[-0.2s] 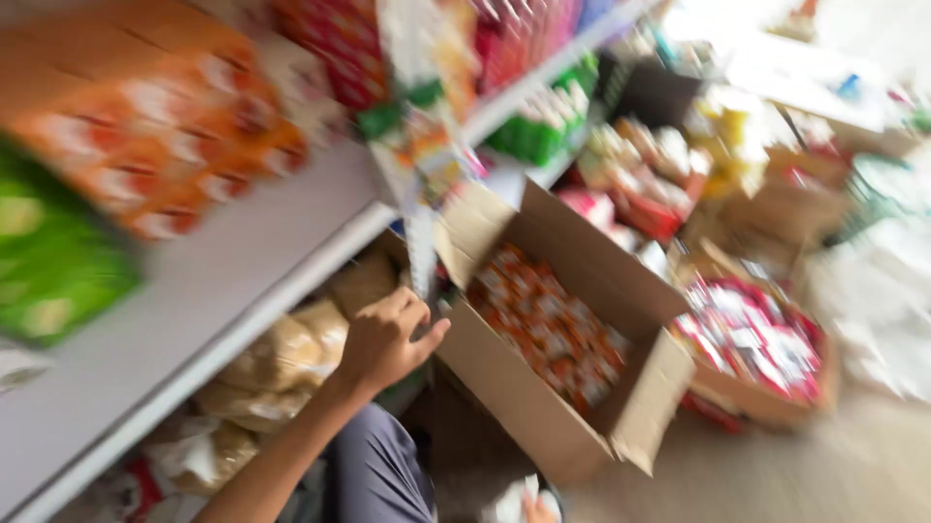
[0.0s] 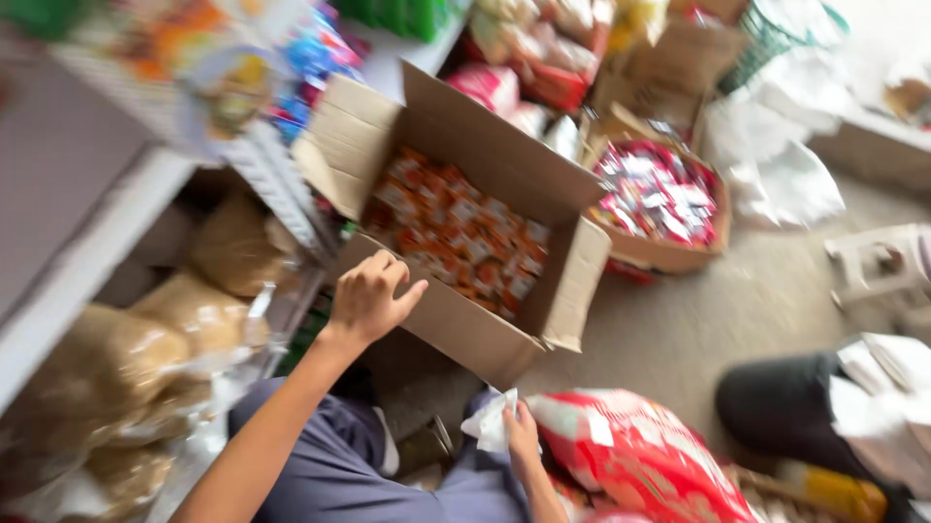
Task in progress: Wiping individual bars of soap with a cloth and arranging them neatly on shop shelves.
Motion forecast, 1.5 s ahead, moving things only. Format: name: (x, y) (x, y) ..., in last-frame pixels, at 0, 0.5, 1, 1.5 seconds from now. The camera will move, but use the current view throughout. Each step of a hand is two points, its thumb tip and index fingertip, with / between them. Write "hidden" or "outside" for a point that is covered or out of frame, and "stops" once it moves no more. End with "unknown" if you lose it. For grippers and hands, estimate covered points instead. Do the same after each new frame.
white wiping cloth: (490, 421) (564, 466) (562, 490) (564, 501)
left hand: (419, 281)/(397, 284) (461, 280)/(456, 267) (464, 284)/(462, 276) (469, 302)/(465, 297)
right hand: (507, 411)/(505, 399) (579, 456)/(572, 453) (574, 480)/(567, 475) (576, 491)/(568, 486)

